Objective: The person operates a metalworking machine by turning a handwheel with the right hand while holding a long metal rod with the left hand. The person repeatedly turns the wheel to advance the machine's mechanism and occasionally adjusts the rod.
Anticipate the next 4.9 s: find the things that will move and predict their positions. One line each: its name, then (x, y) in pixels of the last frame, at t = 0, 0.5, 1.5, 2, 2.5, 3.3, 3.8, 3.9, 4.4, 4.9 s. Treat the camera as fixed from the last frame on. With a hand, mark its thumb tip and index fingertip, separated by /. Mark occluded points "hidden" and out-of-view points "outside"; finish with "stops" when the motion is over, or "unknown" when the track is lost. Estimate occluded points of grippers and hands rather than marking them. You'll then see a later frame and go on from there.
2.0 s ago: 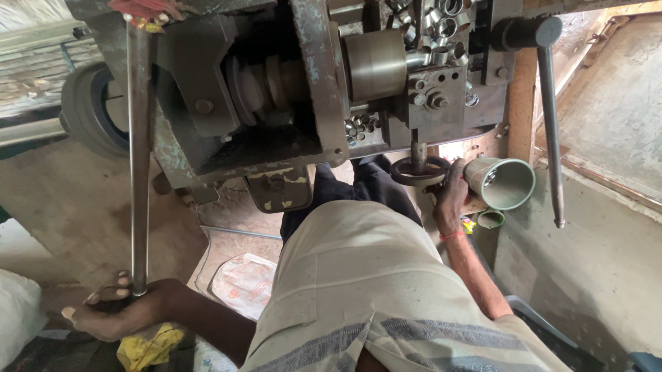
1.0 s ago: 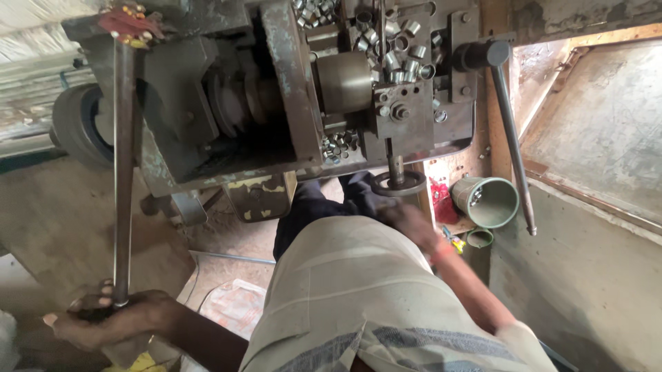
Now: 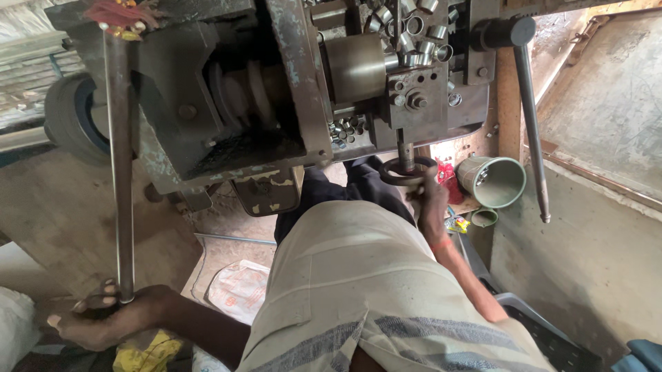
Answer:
left hand: (84, 311)/(64, 306) (99, 305)/(53, 323) (91, 299)/(46, 320) (89, 302)/(49, 318) (97, 292)/(54, 318) (89, 311)/(87, 306) (98, 304)/(57, 327) (90, 306)/(47, 327) (82, 310)/(44, 323) (87, 305)/(46, 321)
right hand: (435, 170)/(412, 170) (406, 176)/(406, 171) (388, 184)/(385, 179) (428, 168)/(413, 169) (431, 166)/(417, 173) (410, 176)/(400, 170) (394, 172)/(392, 165) (383, 184)/(381, 178) (455, 149)/(429, 168) (412, 171)/(407, 166)

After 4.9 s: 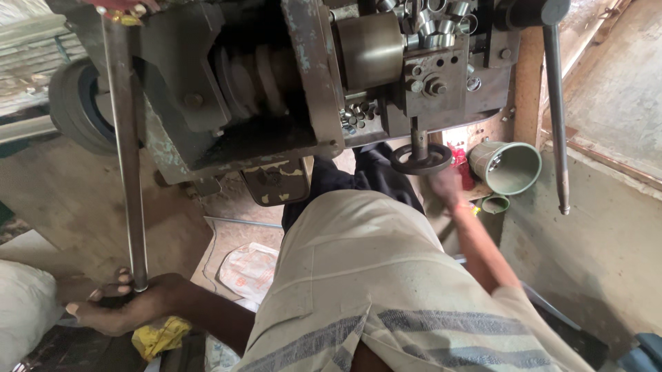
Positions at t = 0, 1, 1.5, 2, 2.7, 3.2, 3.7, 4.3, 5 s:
left hand: (103, 293)/(65, 307) (97, 293)/(62, 306) (114, 293)/(76, 311) (112, 289)/(83, 309) (124, 282)/(84, 311) (102, 293)/(66, 312) (119, 279)/(77, 311) (105, 295)/(65, 315) (91, 307)/(75, 302)
right hand: (424, 161)/(419, 156) (402, 163)/(401, 157) (468, 150)/(440, 147) (393, 172)/(390, 163) (410, 169)/(401, 160) (397, 177)/(399, 168) (461, 152)/(438, 153) (409, 187)/(404, 177) (424, 169)/(420, 161)

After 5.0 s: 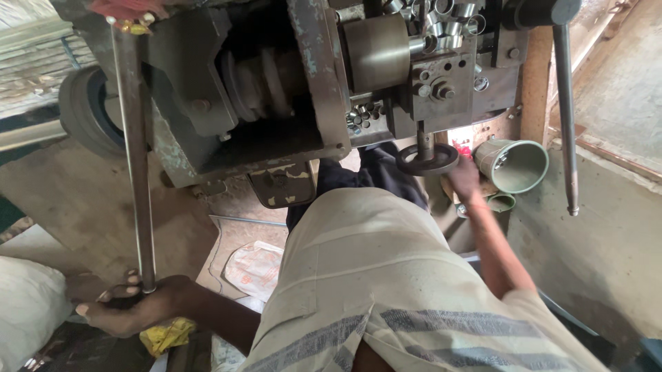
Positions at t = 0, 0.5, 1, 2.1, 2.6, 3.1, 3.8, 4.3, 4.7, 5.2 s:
left hand: (100, 302)/(84, 297) (129, 277)/(85, 309) (114, 293)/(76, 304) (114, 298)/(80, 310) (107, 298)/(72, 304) (95, 312)/(90, 288) (118, 288)/(93, 304) (102, 306)/(116, 290) (114, 292)/(79, 309) (139, 280)/(103, 307)
right hand: (431, 165)/(427, 157) (475, 146)/(445, 148) (401, 174)/(404, 173) (429, 164)/(423, 159) (478, 145)/(446, 147) (395, 171)/(403, 173) (422, 165)/(411, 158) (408, 170)/(407, 175) (479, 149)/(449, 154) (403, 169)/(405, 162)

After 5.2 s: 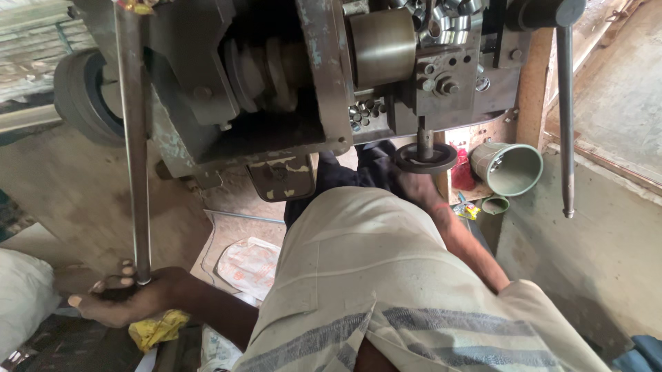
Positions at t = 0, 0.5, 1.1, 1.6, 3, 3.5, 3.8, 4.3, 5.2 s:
left hand: (130, 274)/(93, 301) (111, 286)/(104, 287) (96, 291)/(65, 293) (85, 307)/(108, 284) (110, 280)/(68, 305) (81, 307)/(111, 287) (113, 288)/(74, 305) (92, 306)/(98, 284) (94, 299)/(111, 287)
right hand: (399, 167)/(400, 161) (416, 166)/(410, 160) (415, 163)/(412, 155) (479, 145)/(449, 150) (442, 169)/(434, 158) (470, 151)/(444, 152) (478, 143)/(452, 161) (445, 163)/(442, 153) (417, 165)/(415, 156)

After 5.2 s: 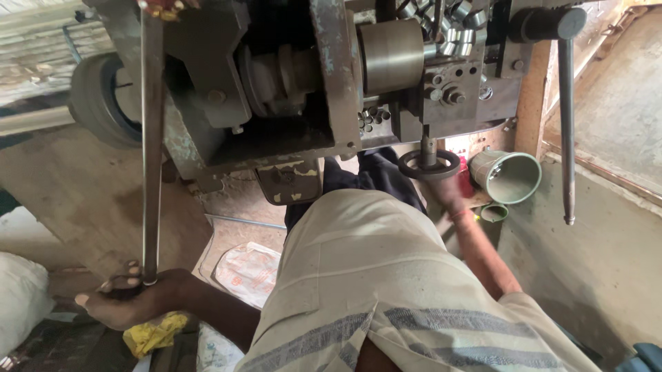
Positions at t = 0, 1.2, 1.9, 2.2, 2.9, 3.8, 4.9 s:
left hand: (98, 296)/(115, 285) (90, 301)/(110, 280) (91, 299)/(109, 279) (97, 295)/(102, 279) (91, 302)/(105, 279) (110, 285)/(73, 294) (115, 280)/(76, 300)
right hand: (419, 169)/(417, 161) (445, 179)/(436, 175) (440, 181)/(432, 172) (413, 172)/(405, 176) (447, 171)/(434, 170) (414, 177)/(399, 171) (482, 152)/(453, 167)

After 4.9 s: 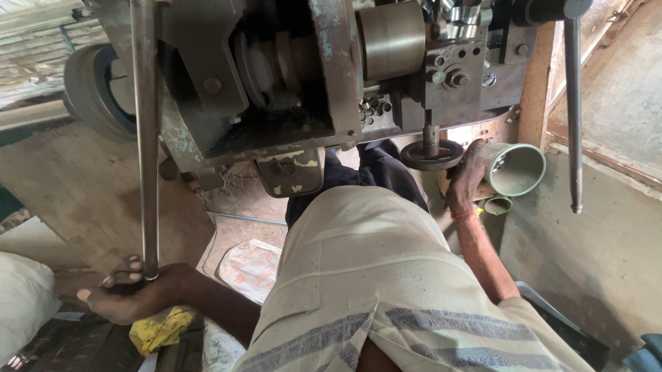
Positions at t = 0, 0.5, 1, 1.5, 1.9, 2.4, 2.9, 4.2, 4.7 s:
left hand: (114, 274)/(76, 294) (89, 299)/(112, 282) (95, 292)/(88, 275) (112, 274)/(71, 294) (106, 280)/(71, 294) (120, 277)/(89, 298) (118, 282)/(115, 279) (118, 273)/(89, 285) (114, 289)/(80, 289)
right hand: (483, 143)/(454, 159) (449, 174)/(443, 172) (409, 164)/(404, 156) (412, 164)/(405, 170) (479, 144)/(444, 146) (405, 164)/(400, 155) (432, 162)/(416, 154) (472, 145)/(446, 161) (448, 176)/(440, 175)

